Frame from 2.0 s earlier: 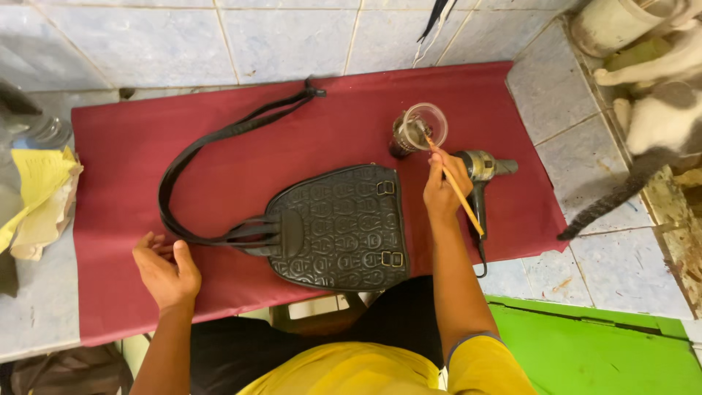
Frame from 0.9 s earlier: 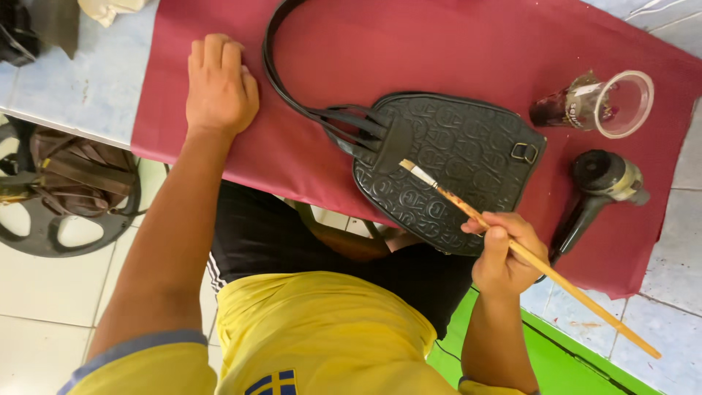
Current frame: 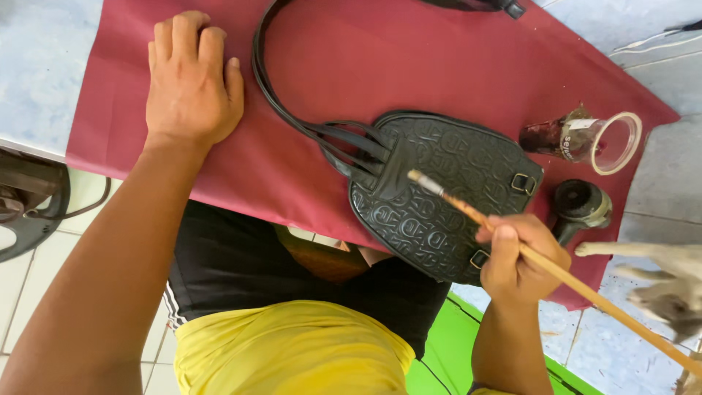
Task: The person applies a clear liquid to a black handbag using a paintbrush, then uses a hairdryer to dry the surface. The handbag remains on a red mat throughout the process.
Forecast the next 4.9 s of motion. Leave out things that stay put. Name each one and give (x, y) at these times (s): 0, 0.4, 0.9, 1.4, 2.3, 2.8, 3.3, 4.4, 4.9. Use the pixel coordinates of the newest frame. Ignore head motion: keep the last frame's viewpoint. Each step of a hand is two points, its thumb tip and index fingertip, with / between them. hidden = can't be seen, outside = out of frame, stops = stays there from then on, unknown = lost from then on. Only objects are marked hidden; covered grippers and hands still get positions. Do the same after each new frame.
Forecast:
wooden paintbrush: (537, 259) (536, 264) (534, 272) (531, 279) (533, 214) (534, 239) (519, 275) (542, 228) (558, 196)
right hand: (506, 223)/(492, 222) (504, 223)/(490, 221) (486, 236)/(468, 238) (490, 242)/(474, 244) (495, 178)/(480, 176) (484, 201)/(467, 207) (469, 226)/(457, 232) (498, 186)/(484, 188) (509, 160)/(492, 168)

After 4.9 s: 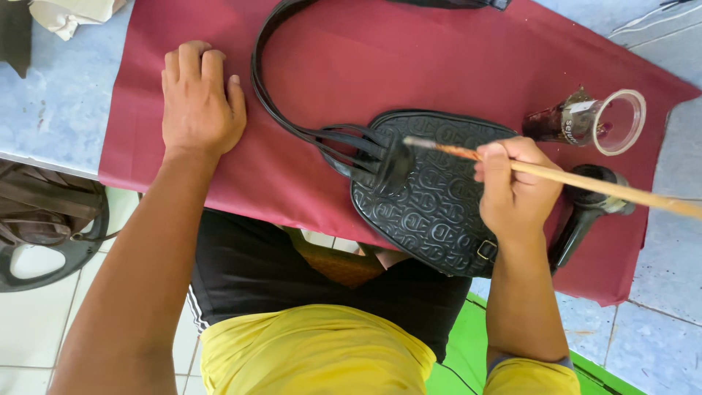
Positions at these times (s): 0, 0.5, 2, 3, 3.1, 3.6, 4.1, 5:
wooden paintbrush: (548, 174) (514, 265) (482, 281) (494, 291) (502, 289) (511, 291) (514, 289) (528, 261)
right hand: (495, 144)/(481, 153) (462, 218)/(450, 226) (431, 244)/(425, 245) (433, 239)/(432, 247) (449, 242)/(445, 250) (465, 247)/(459, 254) (473, 252)/(465, 254) (483, 232)/(470, 239)

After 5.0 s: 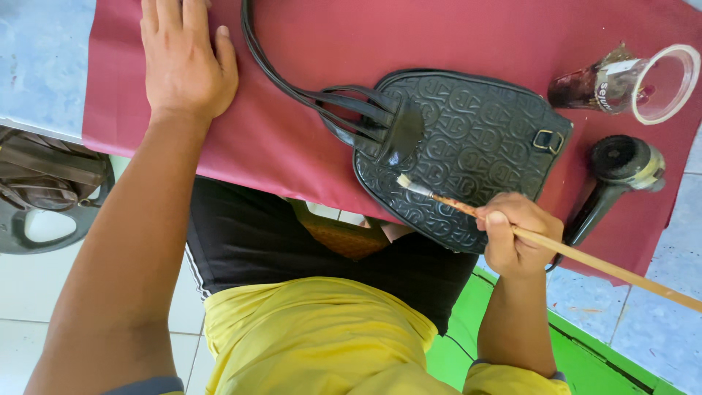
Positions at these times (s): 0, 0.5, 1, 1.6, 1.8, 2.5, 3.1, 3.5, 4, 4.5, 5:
wooden paintbrush: (544, 241) (540, 256) (538, 270) (543, 274) (544, 256) (567, 222) (570, 200) (562, 176) (572, 151) (583, 125) (584, 101)
right hand: (495, 208)/(480, 216) (491, 217)/(476, 226) (487, 231)/(478, 237) (483, 239)/(475, 244) (495, 214)/(481, 220) (506, 181)/(492, 191) (509, 162)/(494, 173) (520, 137)/(502, 146) (520, 116)/(505, 129) (510, 96)/(499, 119) (507, 90)/(500, 118)

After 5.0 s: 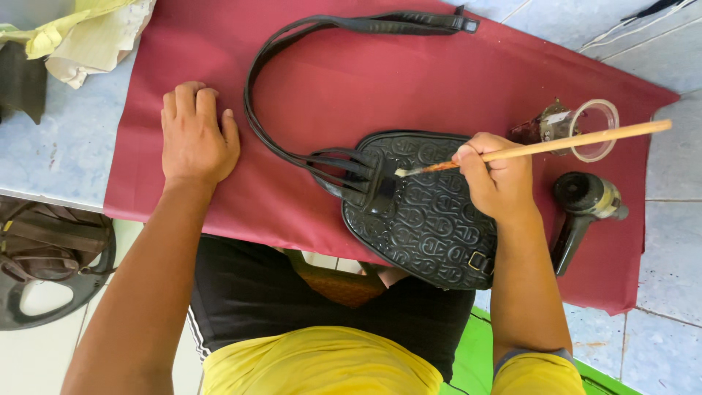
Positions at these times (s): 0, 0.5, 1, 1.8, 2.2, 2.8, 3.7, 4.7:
wooden paintbrush: (522, 150) (515, 161) (505, 159) (506, 175) (514, 172) (510, 176) (540, 175) (505, 169)
right hand: (461, 145)/(460, 167) (453, 151)/(451, 177) (451, 142)/(445, 158) (460, 147)/(455, 161) (464, 148)/(461, 162) (456, 153)/(453, 167) (479, 151)/(473, 171) (452, 147)/(448, 163)

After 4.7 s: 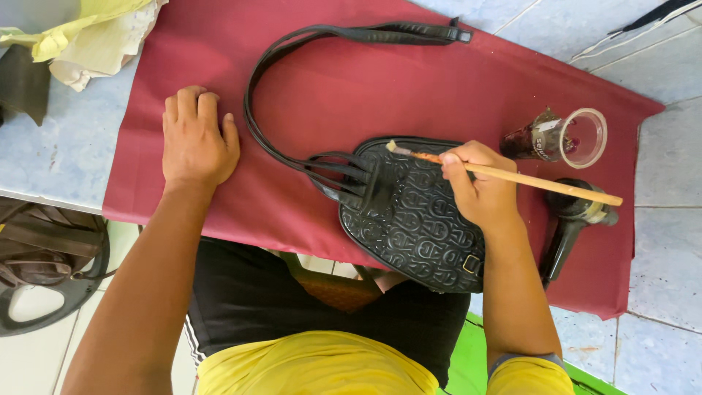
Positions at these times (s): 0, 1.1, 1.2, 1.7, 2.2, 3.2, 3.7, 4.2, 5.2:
wooden paintbrush: (498, 173) (506, 167) (504, 170) (517, 168) (489, 179) (458, 160) (468, 161) (534, 171) (518, 278)
right hand: (447, 152)/(443, 168) (450, 153)/(445, 171) (455, 146)/(447, 158) (460, 151)/(451, 168) (449, 155)/(446, 167) (406, 150)/(407, 160) (426, 147)/(428, 159) (474, 160)/(466, 176) (463, 243)/(455, 252)

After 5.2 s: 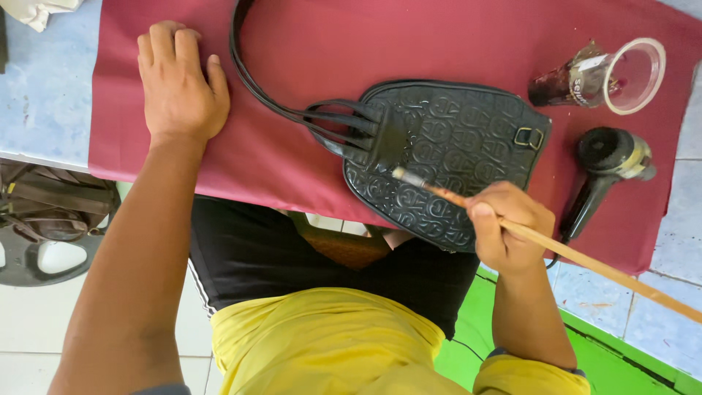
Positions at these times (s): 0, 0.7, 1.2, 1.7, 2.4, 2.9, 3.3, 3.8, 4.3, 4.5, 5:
wooden paintbrush: (542, 240) (522, 266) (489, 234) (480, 239) (468, 239) (474, 236) (493, 217) (509, 185) outside outside outside
left hand: (212, 63)/(198, 49) (212, 61)/(198, 49) (212, 61)/(193, 27) (213, 61)/(196, 42) (214, 61)/(196, 35) (214, 59)/(195, 37) (213, 60)/(197, 48) (215, 62)/(198, 49) (214, 62)/(199, 46) (209, 57)/(196, 39) (205, 63)/(194, 44)
right hand: (481, 201)/(471, 212) (464, 228)/(457, 234) (457, 202)/(446, 208) (450, 210)/(441, 209) (434, 209)/(429, 209) (432, 206)/(427, 207) (451, 187)/(440, 194) (457, 159)/(444, 163) outside outside/(692, 99) (688, 99)/(664, 108)

